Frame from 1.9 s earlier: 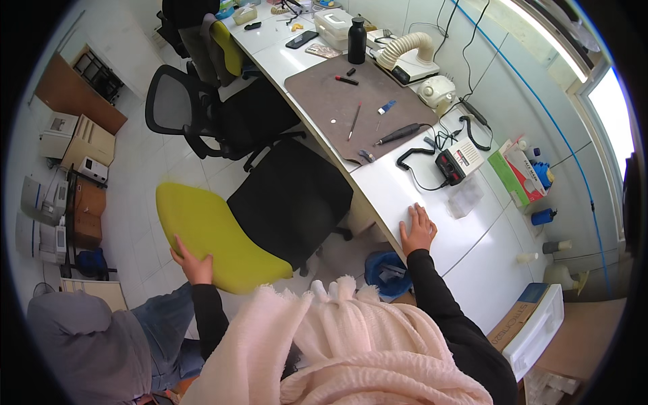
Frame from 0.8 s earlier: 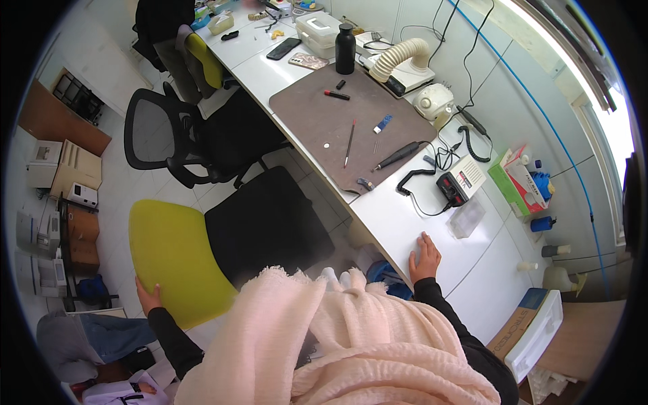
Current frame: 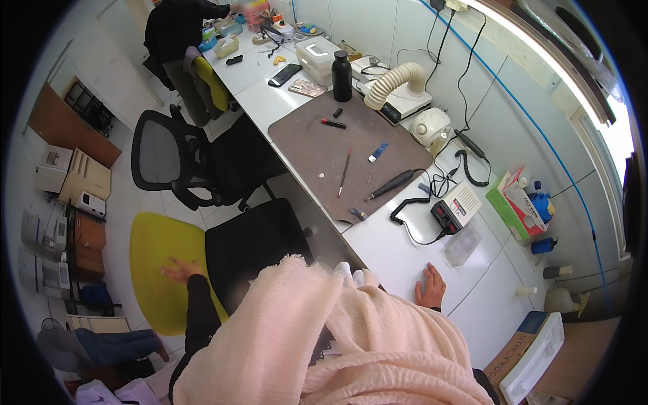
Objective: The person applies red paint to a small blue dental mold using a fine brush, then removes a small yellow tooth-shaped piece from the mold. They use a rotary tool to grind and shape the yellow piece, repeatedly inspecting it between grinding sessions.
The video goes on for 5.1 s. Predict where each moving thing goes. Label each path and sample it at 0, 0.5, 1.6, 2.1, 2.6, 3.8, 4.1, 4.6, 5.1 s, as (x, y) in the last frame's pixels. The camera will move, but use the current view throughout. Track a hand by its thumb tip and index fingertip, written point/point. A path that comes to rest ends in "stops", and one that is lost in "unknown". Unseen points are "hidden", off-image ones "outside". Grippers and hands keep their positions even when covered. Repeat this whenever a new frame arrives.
pink smartphone: (308, 88) (308, 88) (308, 88) (308, 88) (308, 88) (308, 88) (308, 88) (316, 89) (295, 71)
left hand: (191, 261)/(168, 257) (306, 136)/(311, 117) (303, 140)/(307, 124) (296, 135)/(304, 125) (296, 135)/(305, 125) (285, 129)/(293, 113) (286, 122)/(293, 108) (312, 96)/(317, 83) (296, 76)/(292, 62)
right hand: (419, 286)/(426, 272) (440, 292)/(458, 290) (436, 314)/(444, 326) (424, 250)/(445, 260) (421, 250)/(441, 257) (452, 276)/(459, 296) (451, 277)/(457, 289) (435, 259)/(453, 264) (363, 207)/(374, 190)

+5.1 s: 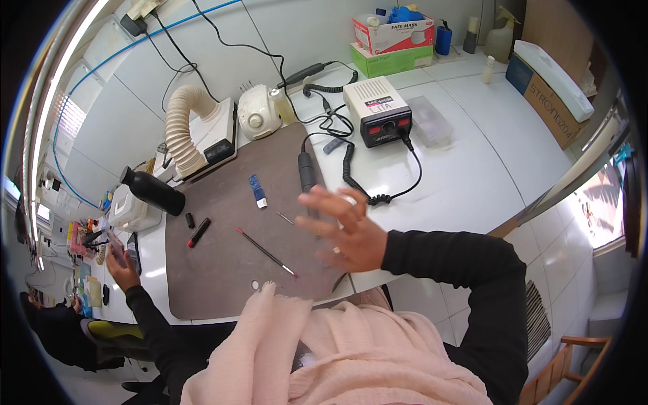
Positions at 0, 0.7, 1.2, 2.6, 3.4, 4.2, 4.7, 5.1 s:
pink smartphone: (117, 249) (319, 202) (491, 112) (440, 127) stops
small blue dental mold: (330, 256) (330, 256) (330, 256) (307, 254) (243, 245) (238, 248) (243, 251) (236, 239)
small yellow tooth-shaped piece: hidden hidden hidden hidden (247, 242) (242, 244) (239, 239) (242, 226)
left hand: (123, 252)/(107, 246) (240, 270)/(223, 226) (192, 271)/(194, 251) (255, 270)/(256, 250) (244, 252)/(247, 240) (239, 253)/(242, 243) (243, 256)/(244, 243) (235, 245)/(237, 235)
right hand: (320, 252)/(299, 223) (367, 220)/(349, 191) (500, 125)/(499, 119) (311, 258)/(308, 247) (253, 245)/(244, 237) (248, 247)/(239, 240) (249, 241)/(242, 235) (248, 229)/(245, 224)

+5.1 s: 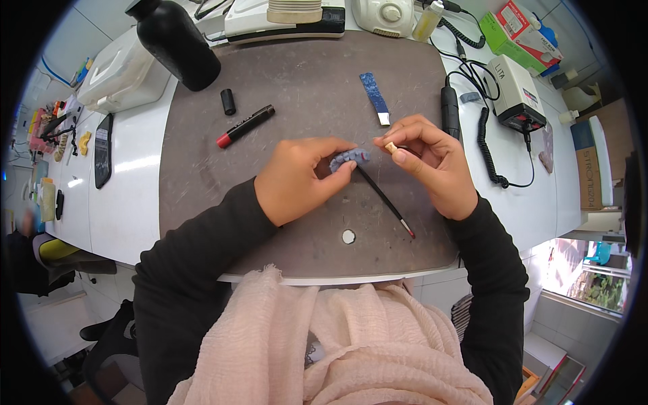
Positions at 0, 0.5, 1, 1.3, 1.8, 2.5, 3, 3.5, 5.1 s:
small blue dental mold: (349, 158) (343, 142) (342, 138) (346, 135) (362, 181) stops
small yellow tooth-shaped piece: (391, 148) (362, 165) stops
fine black brush with red tips: (376, 188) (376, 188) (386, 171) (441, 139) (454, 153) (450, 160) (460, 171) (464, 176) (464, 211)
left hand: (348, 168)/(351, 151) (341, 151)/(350, 129) (342, 148)/(340, 126) (338, 133)/(350, 129) (351, 163)/(370, 173) (359, 175)/(374, 183) stops
right hand: (398, 155)/(391, 145) (388, 175)/(388, 163) (400, 184)/(407, 180) (449, 127)/(439, 135) (457, 156)/(467, 132) (442, 165)/(462, 143) (444, 176)/(473, 155) (446, 181)/(480, 163) (429, 208)/(472, 199)

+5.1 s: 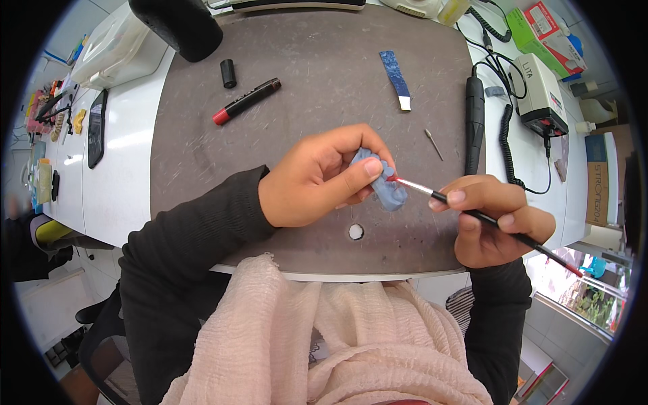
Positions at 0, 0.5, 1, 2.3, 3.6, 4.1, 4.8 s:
small blue dental mold: (385, 182) (386, 183) (386, 183) (386, 189) (376, 189) (375, 190) (377, 196)
fine black brush with red tips: (488, 220) (493, 206) hidden (488, 224) (499, 206) (489, 214) (485, 222)
left hand: (379, 165)/(390, 172) (376, 166)/(395, 177) (373, 168)/(393, 178) (382, 177)/(393, 174) (374, 200)/(376, 175) (379, 205)/(375, 176) (376, 206)/(373, 182)
right hand: (452, 212)/(503, 212) (472, 205)/(518, 196) unknown

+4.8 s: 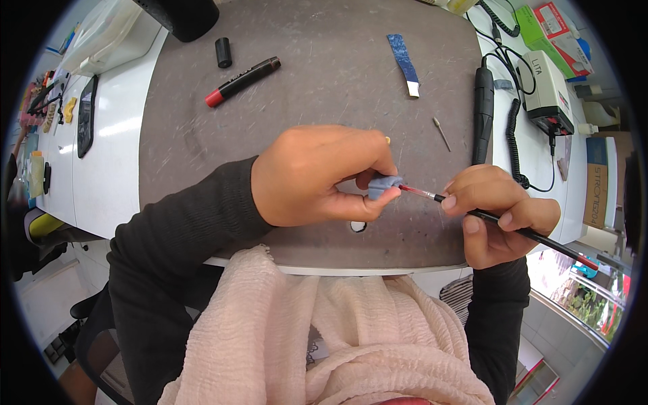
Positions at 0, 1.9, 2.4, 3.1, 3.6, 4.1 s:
small blue dental mold: (385, 186) (386, 180) (385, 182) (384, 181) (380, 129) (373, 108)
fine black brush with red tips: (500, 221) (497, 213) (504, 199) (506, 203) (461, 119) (459, 108)
left hand: (383, 198)/(382, 171) (385, 194)/(381, 168) (384, 195)/(381, 169) (384, 193)/(380, 167) (376, 136)/(369, 121) (374, 112)/(363, 101)
right hand: (463, 213)/(503, 218) (460, 206)/(502, 210) (466, 192)/(511, 188) (466, 202)/(510, 193) (477, 108)/(466, 95) (400, 156)/(391, 137)

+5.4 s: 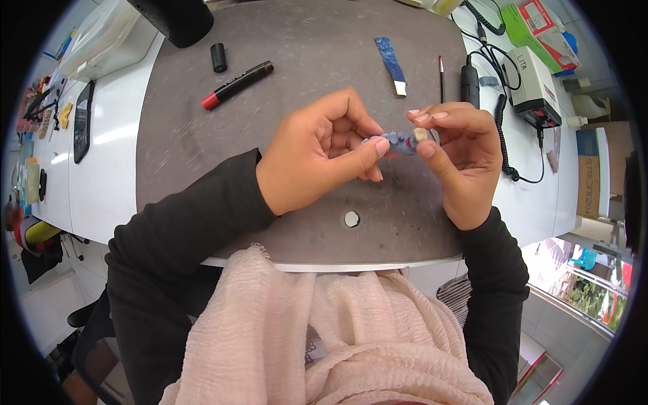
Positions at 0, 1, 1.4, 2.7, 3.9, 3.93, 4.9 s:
small blue dental mold: (398, 143) (393, 146) (394, 151) (380, 148) (385, 167) (384, 167) (378, 150)
small yellow tooth-shaped piece: (421, 134) (408, 144) (411, 153) (396, 141) (404, 163) (403, 162) (389, 155)
left hand: (377, 146)/(376, 134) (375, 163)/(375, 142) (375, 174)/(400, 119) (377, 171)/(390, 132) (372, 191)/(390, 149) (372, 191)/(390, 151) (380, 172)/(391, 142)
right hand: (422, 147)/(437, 117) (412, 156)/(421, 126) (408, 165)/(427, 108) (407, 162)/(410, 135) (409, 181)/(421, 153) (409, 182)/(420, 153) (408, 172)/(412, 149)

